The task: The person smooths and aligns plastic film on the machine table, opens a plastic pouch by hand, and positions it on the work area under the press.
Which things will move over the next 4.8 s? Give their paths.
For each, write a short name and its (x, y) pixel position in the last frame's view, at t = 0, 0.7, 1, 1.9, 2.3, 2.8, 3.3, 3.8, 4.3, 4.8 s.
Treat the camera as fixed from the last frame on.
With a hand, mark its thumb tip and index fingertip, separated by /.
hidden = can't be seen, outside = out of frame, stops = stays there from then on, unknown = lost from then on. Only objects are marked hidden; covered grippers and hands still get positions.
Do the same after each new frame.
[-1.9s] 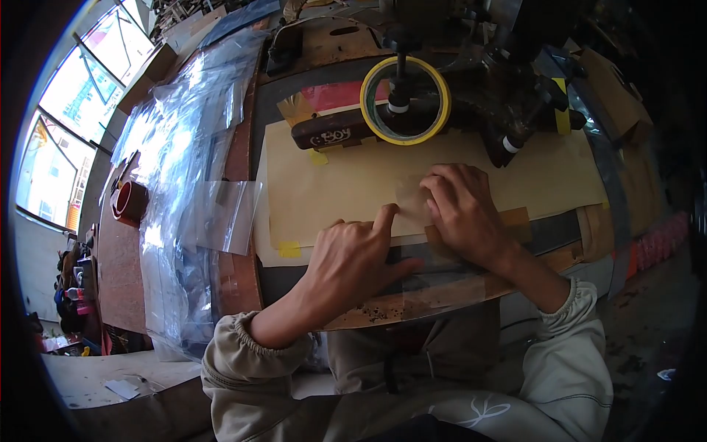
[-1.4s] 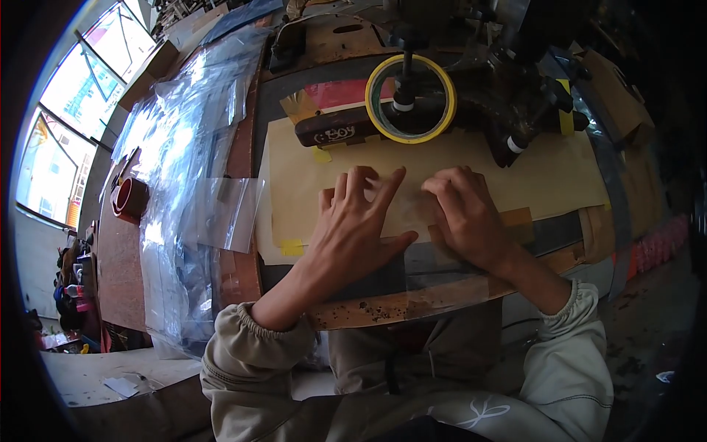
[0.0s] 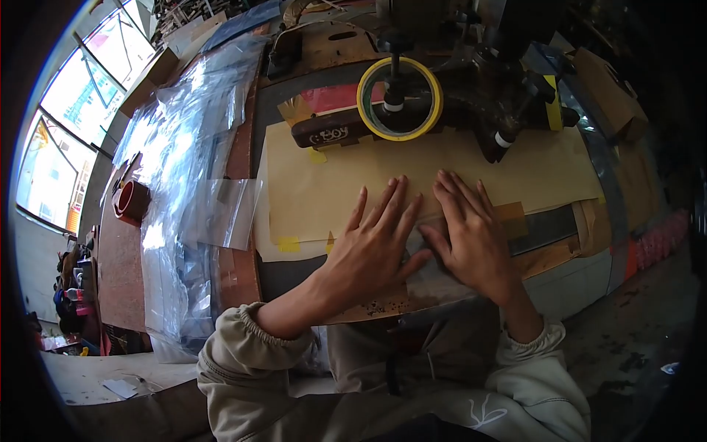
clear plastic pouch: (435, 252) (434, 254) (433, 255) (433, 244) (432, 243) (432, 242) (432, 242) (431, 242) (433, 245) (433, 238)
left hand: (422, 250)/(414, 196) (409, 242)/(414, 200) (408, 242)/(413, 200) (404, 225)/(406, 184) (405, 224)/(405, 182) (407, 220)/(405, 179) (406, 220)/(407, 179) (406, 219)/(407, 179) (407, 220)/(406, 179) (441, 292)/(466, 235)
right hand: (424, 227)/(441, 184) (417, 217)/(440, 179) (418, 216)/(439, 178) (412, 202)/(436, 163) (412, 199)/(435, 161) (413, 195)/(436, 158) (413, 196)/(436, 158) (414, 196)/(435, 159) (417, 195)/(435, 161) (435, 251)/(444, 211)

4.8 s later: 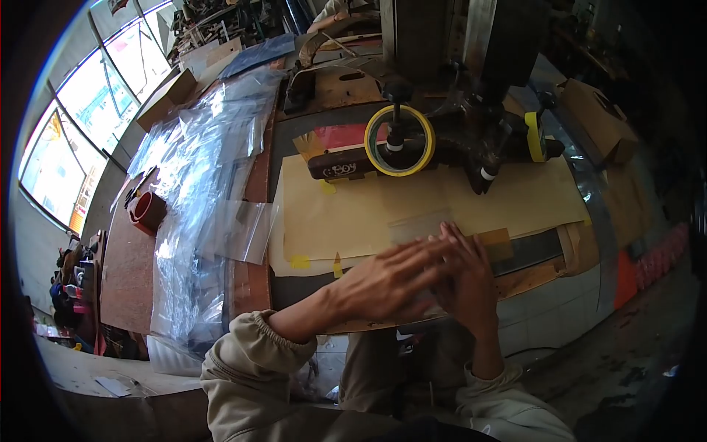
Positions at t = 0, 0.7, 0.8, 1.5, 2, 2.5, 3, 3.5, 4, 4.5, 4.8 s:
left hand: (432, 304)/(453, 254) (420, 336)/(472, 286) (420, 336)/(471, 286) (414, 333)/(472, 287) (415, 333)/(472, 285) (417, 333)/(472, 285) (421, 333)/(472, 289) (416, 332)/(472, 285) (417, 331)/(472, 285) (394, 258)/(399, 218) (396, 246)/(400, 208)

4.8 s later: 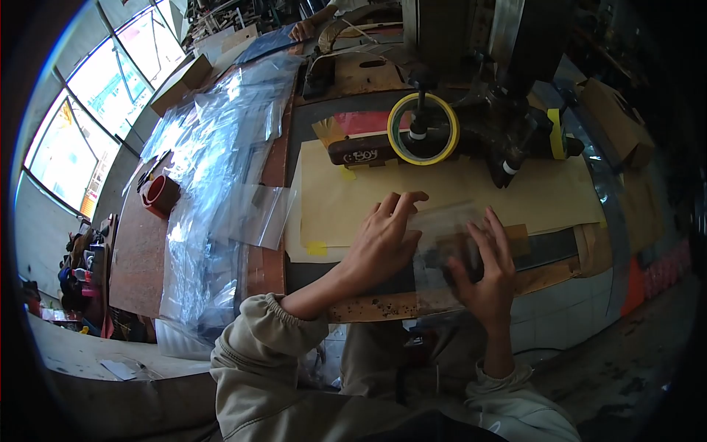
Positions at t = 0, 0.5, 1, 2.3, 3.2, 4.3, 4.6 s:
left hand: (415, 236)/(422, 197) (415, 228)/(415, 202) (426, 240)/(428, 211) (427, 279)/(433, 260) (423, 275)/(426, 241) (417, 276)/(423, 260) (419, 270)/(421, 257)
right hand: (449, 259)/(470, 224) (466, 261)/(476, 238) (482, 263)/(488, 243) (444, 215)/(438, 204) (432, 239)/(418, 211) (483, 226)/(472, 213) (450, 295)/(462, 241)

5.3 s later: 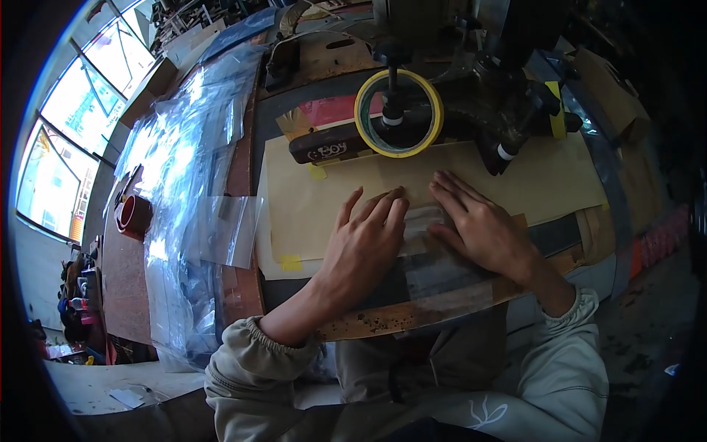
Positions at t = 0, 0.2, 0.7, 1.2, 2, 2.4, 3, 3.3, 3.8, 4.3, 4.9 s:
clear plastic pouch: (442, 254) (442, 252) (441, 248) (438, 247) stops
left hand: (399, 226)/(403, 204) (397, 221)/(401, 199) (395, 223)/(393, 197) (398, 218)/(392, 191) (394, 207)/(389, 182) (394, 207)/(391, 172) (394, 205)/(389, 180) (393, 205)/(389, 181) (394, 204)/(388, 180) (391, 206)/(387, 182) (406, 234)/(407, 219)
right hand: (431, 228)/(439, 184) (430, 223)/(437, 181) (428, 214)/(434, 176) (427, 208)/(433, 173) (427, 199)/(431, 166) (425, 196)/(430, 164) (426, 194)/(429, 161) (426, 193)/(429, 161) (427, 192)/(429, 162) (425, 223)/(430, 207) (425, 229)/(426, 220)

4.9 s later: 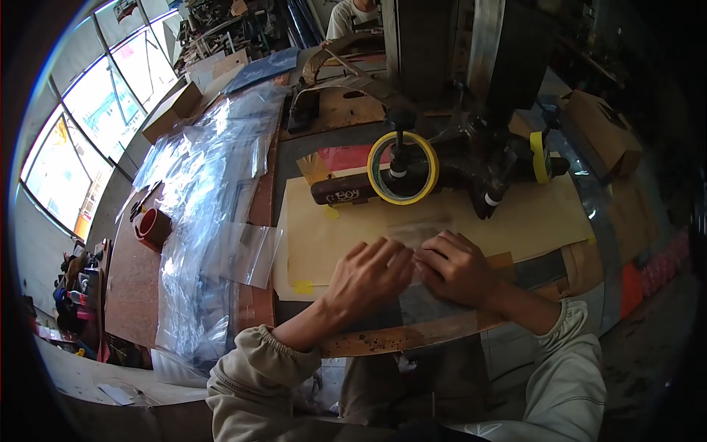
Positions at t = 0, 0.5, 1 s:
left hand: (405, 267)/(405, 254) (414, 290)/(414, 283) (412, 288)/(414, 283)

